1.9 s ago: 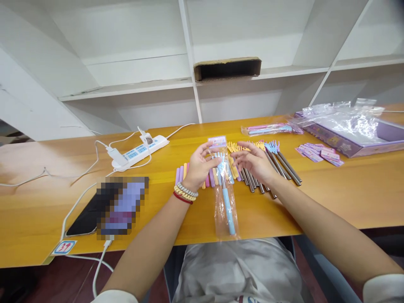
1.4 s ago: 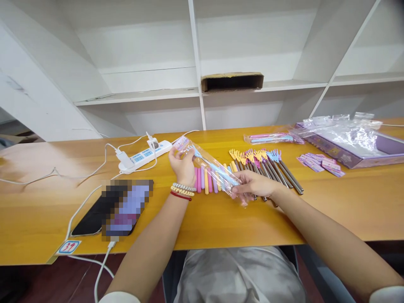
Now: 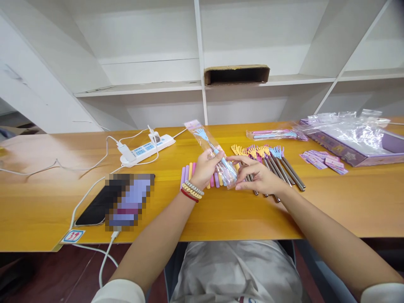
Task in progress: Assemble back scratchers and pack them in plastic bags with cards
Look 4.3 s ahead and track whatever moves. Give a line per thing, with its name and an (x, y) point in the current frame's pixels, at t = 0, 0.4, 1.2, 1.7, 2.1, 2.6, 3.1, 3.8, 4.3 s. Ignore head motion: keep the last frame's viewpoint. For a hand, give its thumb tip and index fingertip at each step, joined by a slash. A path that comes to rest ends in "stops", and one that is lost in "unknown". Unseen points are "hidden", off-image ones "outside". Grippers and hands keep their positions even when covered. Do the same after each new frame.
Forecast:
blue back scratcher in clear bag with card: (212, 153) (217, 148) (261, 128) (257, 133) (257, 134) (261, 148) (258, 135) (273, 133) (275, 133)
left hand: (225, 152)/(222, 153) (233, 157)/(231, 155) (242, 169)/(237, 166) (237, 167)/(238, 158) (239, 163)/(233, 167) (235, 159)/(232, 162) (238, 136)/(236, 137) (253, 132)/(250, 132) (254, 125)/(246, 127)
right hand: (238, 189)/(238, 186) (233, 183)/(236, 169) (243, 163)/(247, 154) (242, 166)/(245, 162) (242, 166)/(243, 163) (272, 135)/(270, 138) (280, 134)/(284, 135) (295, 128)/(300, 132) (299, 131)/(303, 136)

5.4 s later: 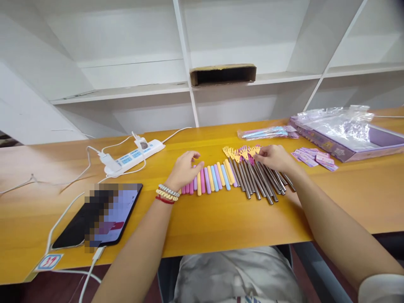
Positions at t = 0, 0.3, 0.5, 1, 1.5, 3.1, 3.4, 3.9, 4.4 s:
telescopic metal rod with yellow claw: hidden hidden hidden (258, 170) (257, 158) hidden (233, 174) (238, 169) (256, 155)
yellow handle sleeve: (207, 179) (207, 179) (207, 179) (207, 179) (207, 179) (203, 172) (207, 168) (218, 161) (214, 167)
left hand: (202, 161)/(201, 157) (209, 169)/(209, 162) (214, 172)/(213, 166) (214, 175)/(211, 165) (217, 177)/(215, 165) (200, 174)/(201, 171) (205, 174)/(201, 174) (221, 170)/(223, 177) (220, 168)/(220, 171)
right hand: (255, 156)/(261, 161) (248, 165)/(255, 167) (248, 165)/(255, 166) (247, 165)/(255, 168) (253, 151)/(255, 160) unknown

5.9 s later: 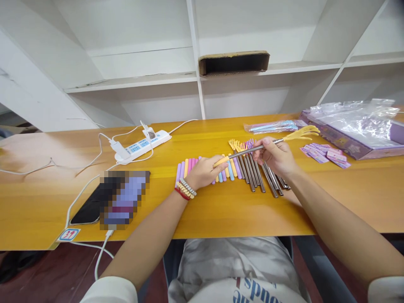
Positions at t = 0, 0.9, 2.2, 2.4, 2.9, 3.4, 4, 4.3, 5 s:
telescopic metal rod with yellow claw: (265, 146) (267, 144) (251, 149) (250, 153) (250, 157) (249, 160) (250, 161) (248, 162) (242, 161)
yellow handle sleeve: (217, 163) (220, 165) (207, 156) (206, 157) (207, 160) (215, 163) (219, 164) (218, 164) (212, 161)
left hand: (228, 163)/(227, 166) (231, 165)/(230, 174) (209, 159)/(210, 156) (207, 160)/(205, 158) (213, 162)/(211, 163) (220, 165)/(217, 166) (225, 164)/(223, 168) (224, 165)/(221, 169) (221, 163)/(217, 161)
right hand: (265, 140)/(256, 146) (263, 142)/(255, 148) (268, 144)/(269, 148) (266, 150)/(266, 153) (260, 157)/(261, 156) (252, 160)/(255, 161) (250, 161)/(252, 162) (248, 162)/(250, 163) (250, 162)/(248, 155)

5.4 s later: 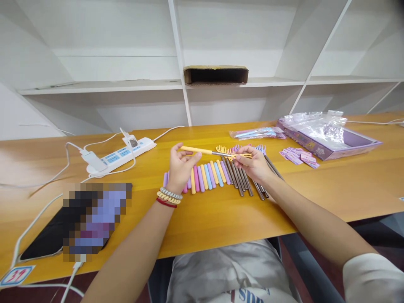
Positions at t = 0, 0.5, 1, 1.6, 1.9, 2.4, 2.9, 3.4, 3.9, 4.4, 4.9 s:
telescopic metal rod with yellow claw: (230, 155) (230, 158) (239, 148) (256, 141) (247, 146) (240, 152) (243, 140) (248, 141) (227, 145) (222, 157) (222, 156)
yellow handle sleeve: (196, 150) (199, 166) (181, 163) (169, 151) (182, 158) (204, 159) (158, 152) (131, 151) (138, 153) (178, 159) (183, 150)
left hand: (198, 153)/(183, 145) (210, 168)/(206, 167) (194, 162)/(190, 166) (171, 155)/(166, 152) (188, 161)/(184, 162) (202, 162)/(202, 165) (155, 155)/(157, 154) (123, 147)/(117, 152) (135, 150)/(125, 153) (179, 154)/(167, 158) (184, 148)/(172, 140)
right hand: (237, 157)/(241, 154) (239, 153)/(239, 153) (268, 135)/(273, 141) (318, 130)/(320, 130) (278, 135)/(281, 139) (250, 146)/(253, 156) (299, 129)/(307, 137) (328, 131)/(332, 139) (277, 135)/(279, 142) (239, 154)/(238, 160) (236, 155)/(235, 167)

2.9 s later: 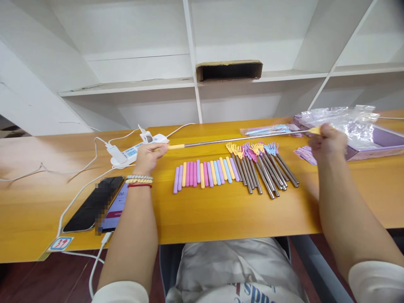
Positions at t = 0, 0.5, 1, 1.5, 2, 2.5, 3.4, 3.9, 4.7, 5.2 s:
telescopic metal rod with yellow claw: (254, 137) (259, 138) (237, 142) (231, 154) (231, 153) (236, 154) (239, 139) (257, 148) (251, 144) (249, 158)
yellow handle sleeve: (170, 147) (147, 146) (153, 148) (188, 154) (194, 146) (200, 152) (127, 148) (154, 168) (146, 152) (147, 168)
left hand: (168, 151)/(169, 149) (141, 142)/(135, 147) (150, 145)/(142, 148) (189, 149)/(179, 153) (195, 144)/(183, 137) (199, 144)/(197, 149) (129, 142)/(131, 147) (125, 149)/(124, 150) (142, 148)/(143, 151) (145, 166)/(146, 162)
right hand: (316, 126)/(326, 135) (353, 129)/(357, 137) (291, 133)/(292, 140) (249, 151)/(248, 157) (245, 152)/(244, 165) (249, 149)/(249, 162) (325, 127)/(336, 136) (331, 130)/(339, 135) (330, 135)/(339, 138) (325, 145)/(335, 144)

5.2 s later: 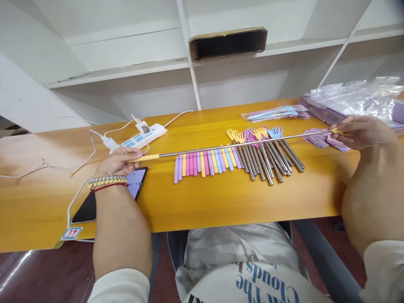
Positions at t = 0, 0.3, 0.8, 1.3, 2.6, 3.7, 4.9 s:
telescopic metal rod with yellow claw: (251, 143) (253, 143) (246, 145) (245, 147) (256, 130) (261, 138) (237, 132)
yellow handle sleeve: (144, 158) (144, 158) (217, 152) (214, 153) (222, 146) (230, 155) (205, 145)
left hand: (143, 157)/(142, 152) (145, 154)/(144, 152) (221, 149)/(216, 159) (218, 150)/(215, 155) (220, 150)/(219, 158) (235, 157)/(229, 157) (210, 147)/(210, 143)
right hand: (336, 125)/(348, 123) (337, 121)/(348, 123) (246, 144)/(256, 145) (245, 149)/(251, 147) (280, 115)/(269, 119) (305, 106)/(277, 134) unknown

